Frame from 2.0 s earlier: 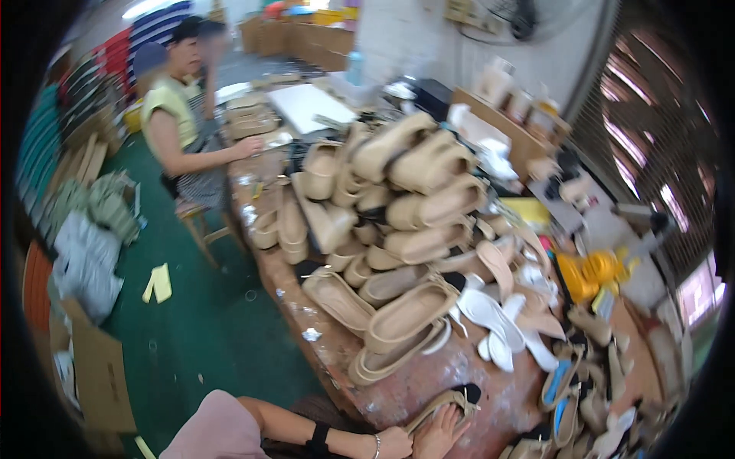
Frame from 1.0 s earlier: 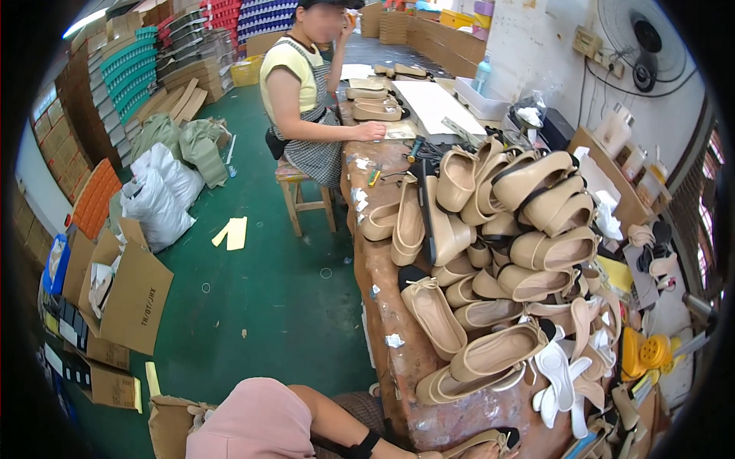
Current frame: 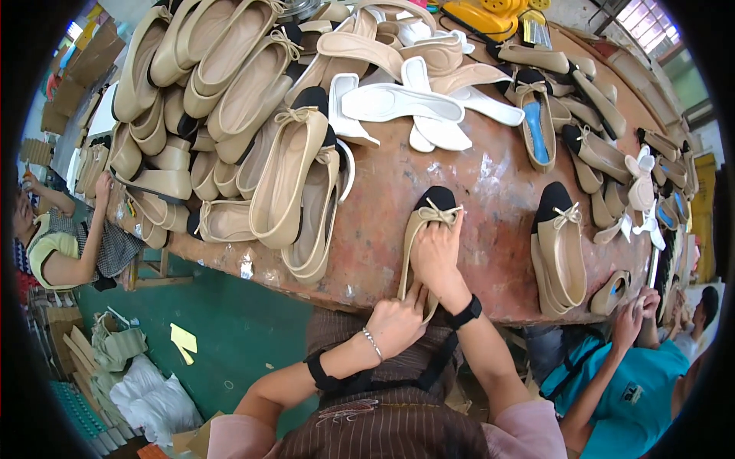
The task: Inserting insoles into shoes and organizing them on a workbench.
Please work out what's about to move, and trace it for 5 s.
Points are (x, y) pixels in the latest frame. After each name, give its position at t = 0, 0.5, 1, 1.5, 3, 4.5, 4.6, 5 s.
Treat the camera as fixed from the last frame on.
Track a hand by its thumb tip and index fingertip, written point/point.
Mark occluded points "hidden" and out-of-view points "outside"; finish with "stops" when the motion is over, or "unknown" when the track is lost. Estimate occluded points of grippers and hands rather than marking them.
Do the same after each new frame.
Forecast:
beige flat shoe with black toe and bow: (428, 247) (430, 254) (426, 256) (429, 189) (561, 245) (441, 232) (421, 229) (370, 232)
small nested stack of beige flats: (558, 250) (558, 250) (558, 250) (558, 250) (538, 252) (432, 248) (413, 246) (368, 247)
beige flat shoe with black toe and bow: (288, 169) (288, 169) (307, 166) (313, 201) (282, 189) (313, 182) (307, 182) (291, 189)
nested stack of beige flats: (314, 215) (314, 215) (314, 215) (323, 228) (312, 204) (345, 192) (341, 196) (324, 206)
left hand: (423, 327)/(421, 292) (289, 209)/(258, 180) (319, 221)/(301, 232) (332, 261)/(297, 239) (310, 251)/(258, 241) (324, 258)/(271, 242) (332, 257)/(280, 240) (347, 287)/(272, 256)
right hand: (424, 242)/(428, 233) (457, 285)/(465, 268) (436, 287)/(443, 275) (429, 241)/(435, 218) (560, 290)/(574, 261) (411, 297)/(434, 260) (404, 297)/(427, 257) (419, 261)/(423, 251)

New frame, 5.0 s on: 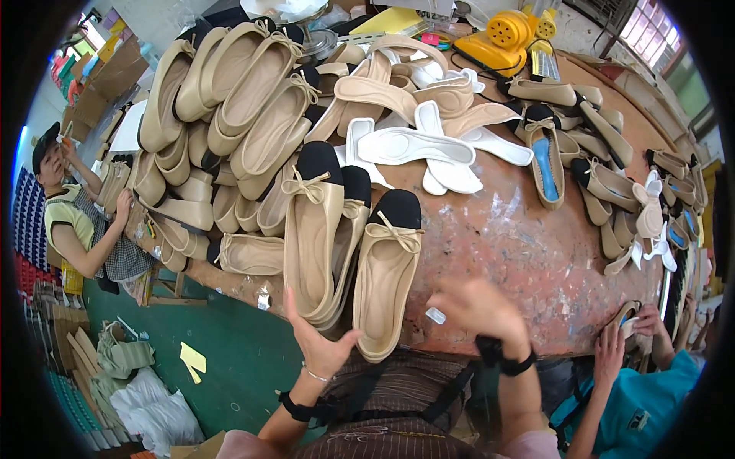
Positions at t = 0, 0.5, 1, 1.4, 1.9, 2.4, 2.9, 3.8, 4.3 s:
beige flat shoe with black toe and bow: (386, 273) (387, 272) (386, 273) (378, 269) (374, 272) (369, 270) (379, 279) (393, 269) (397, 269)
beige flat shoe with black toe and bow: (312, 229) (319, 227) (319, 226) (312, 226) (307, 230) (301, 229) (322, 234) (316, 223) (218, 298)
nested stack of beige flats: (343, 247) (348, 245) (348, 242) (338, 242) (336, 241) (331, 242) (349, 247) (348, 253) (284, 312)
beige flat shoe with blue inner patch: (544, 161) (544, 161) (544, 161) (544, 161) (544, 161) (531, 172) (493, 228) stops
beige insole with white underside: (498, 147) (498, 147) (498, 147) (509, 149) (486, 150) (504, 190) (528, 243) (522, 295) (522, 295)
left hand: (362, 324)/(292, 291) (351, 322)/(316, 294) (345, 316)/(309, 285) (337, 311)/(302, 282) (339, 312)/(300, 287) (336, 310)/(296, 288) (361, 305)/(314, 278) (312, 297)/(312, 266) (241, 348)/(257, 333)
right hand: (432, 302)/(436, 293) (386, 180)/(379, 177) (484, 191)/(476, 183) (475, 183)/(473, 172) (495, 189)/(499, 176) (523, 218)/(526, 216) (512, 248)/(511, 234) (384, 328)/(405, 288) (393, 337)/(405, 290)

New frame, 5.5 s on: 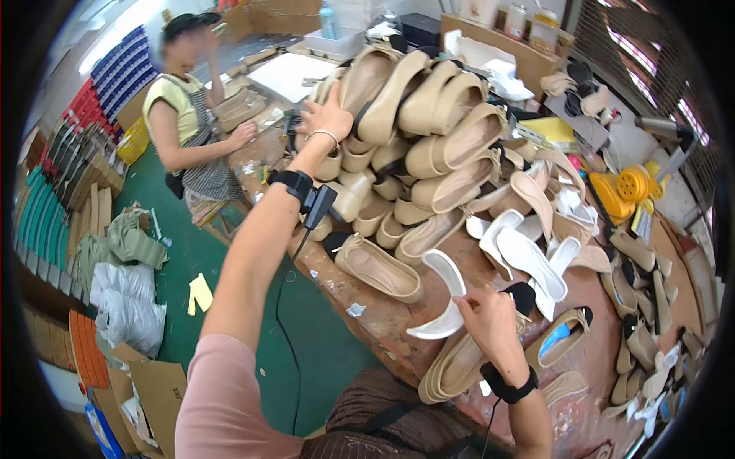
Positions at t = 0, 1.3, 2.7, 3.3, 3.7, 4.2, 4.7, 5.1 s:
beige flat shoe with black toe and bow: (469, 350) (476, 330) (393, 225) stops
small nested stack of beige flats: (462, 361) (475, 340) (366, 200) stops
nested stack of beige flats: (339, 101) (339, 126) (339, 126) hidden hidden hidden hidden hidden
beige flat shoe with blue inner patch: (558, 339) (558, 339) (504, 355) (474, 355) (472, 351) (465, 355) (466, 358) (472, 364)
beige insole with white underside: (448, 296) (545, 400) (521, 419) (477, 370) (460, 365) (458, 364) (471, 357) (474, 361)
left hand: (343, 113)/(330, 87) (450, 385)/(444, 361) (465, 366)/(468, 359) (424, 373)/(430, 317) (423, 380)/(418, 320) (423, 363)/(434, 328) (427, 357)/(431, 340) (465, 370)/(462, 345)
right hand: (456, 302)/(466, 306) (560, 392)/(554, 380) (563, 396)/(534, 388) (442, 370)/(444, 357) (424, 360)/(425, 349) (415, 365)/(411, 346) (448, 371)/(447, 356) (459, 375)/(510, 358)

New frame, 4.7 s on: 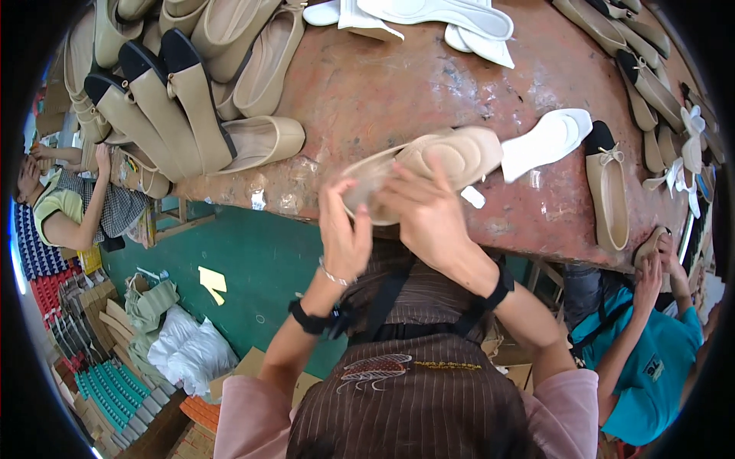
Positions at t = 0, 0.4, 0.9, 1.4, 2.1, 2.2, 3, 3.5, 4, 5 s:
beige flat shoe with blue inner patch: (413, 181) (435, 178) (439, 173) (450, 171) (448, 171) (450, 172) (449, 172) (445, 174) (447, 169) (358, 160)
beige insole with white underside: (547, 142) (547, 142) (547, 142) (547, 142) (547, 142) (547, 142) (547, 142) (547, 142) (544, 123) (538, 149)
beige insole with white underside: (427, 172) (441, 172) (443, 171) (448, 205) (439, 185) (439, 186) (442, 185) (439, 187) (445, 179) (357, 172)
nested pair of beige flats: (606, 187) (606, 187) (606, 187) (606, 187) (606, 187) (606, 187) (606, 187) (606, 187) (606, 187) (614, 173)
left hand: (364, 206)/(356, 182) (434, 190)/(409, 160) (424, 166)/(407, 164) (453, 247)/(410, 175) (453, 245)/(405, 189) (453, 245)/(404, 190) (450, 245)/(409, 186) (441, 240)/(412, 178) (435, 209)/(410, 149) (344, 209)/(336, 161)
right hand: (407, 207)/(392, 189) (431, 201)/(488, 146) (442, 172)/(482, 144) (443, 223)/(441, 209) (445, 173)/(436, 141) (440, 180)/(437, 145) (430, 168)/(459, 134) (435, 146)/(454, 115) (545, 132)/(549, 105) (611, 218)/(615, 214)

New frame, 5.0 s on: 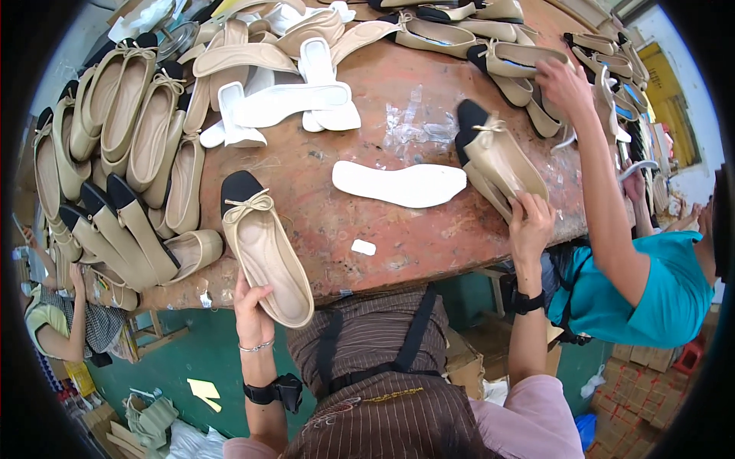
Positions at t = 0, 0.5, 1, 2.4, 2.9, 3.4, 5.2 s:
beige flat shoe with blue inner patch: (265, 249) (282, 246) (261, 236) (49, 136) (43, 169) (43, 169) hidden
beige insole with white underside: (400, 184) (400, 184) (400, 184) (455, 66) (410, 82) (449, 241) (316, 264)
beige insole with white underside: (269, 258) (287, 256) hidden hidden hidden hidden hidden
nested pair of beige flats: (501, 163) (508, 172) (302, 193) (79, 120) (67, 117) (67, 117) hidden
beige flat shoe with blue inner patch: (431, 36) (431, 36) (431, 36) (431, 36) (424, 72) (369, 155) (308, 265)
left hand: (265, 289)/(253, 254) (288, 279)/(273, 245) (307, 275)/(273, 236) (56, 166)/(37, 161) (85, 171)/(56, 143) (385, 222)/(365, 188) (265, 290)/(263, 275)
right hand: (515, 203)/(517, 198) (522, 226)/(533, 221) (341, 297)/(341, 273) (472, 89)/(464, 75) (430, 100)/(431, 99) (454, 215)/(441, 176) (293, 302)/(280, 291)

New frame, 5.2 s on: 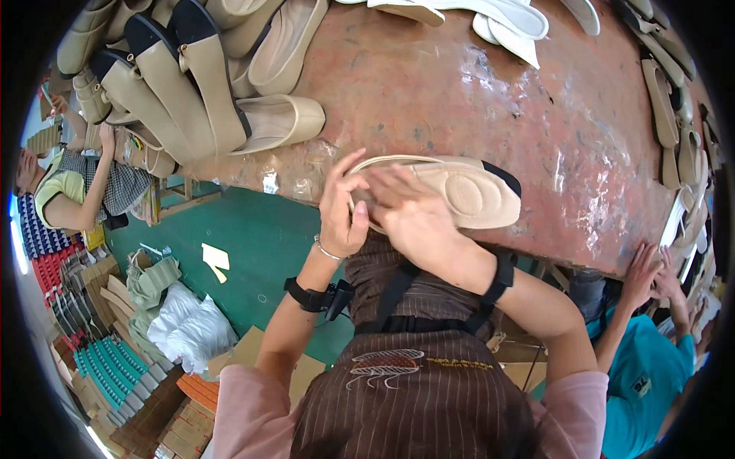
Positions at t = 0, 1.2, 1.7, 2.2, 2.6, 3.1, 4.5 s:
beige insole with white underside: (442, 193) (480, 174) (476, 211) (478, 191) (474, 192) (483, 187) (481, 185)
beige flat shoe with blue inner patch: (431, 189) (480, 179) (491, 184) stops
left hand: (366, 200)/(366, 179) (455, 169)/(439, 163) (472, 260)/(444, 188) (475, 256)/(438, 187) (473, 255)/(436, 186) (478, 249)/(439, 179) (475, 251)/(442, 181)
right hand: (388, 222)/(375, 203) (469, 181)/(512, 160) (482, 229)/(480, 218) (478, 184)/(483, 146) (474, 184)/(480, 149) (472, 189)/(495, 148) (463, 183)/(485, 150)

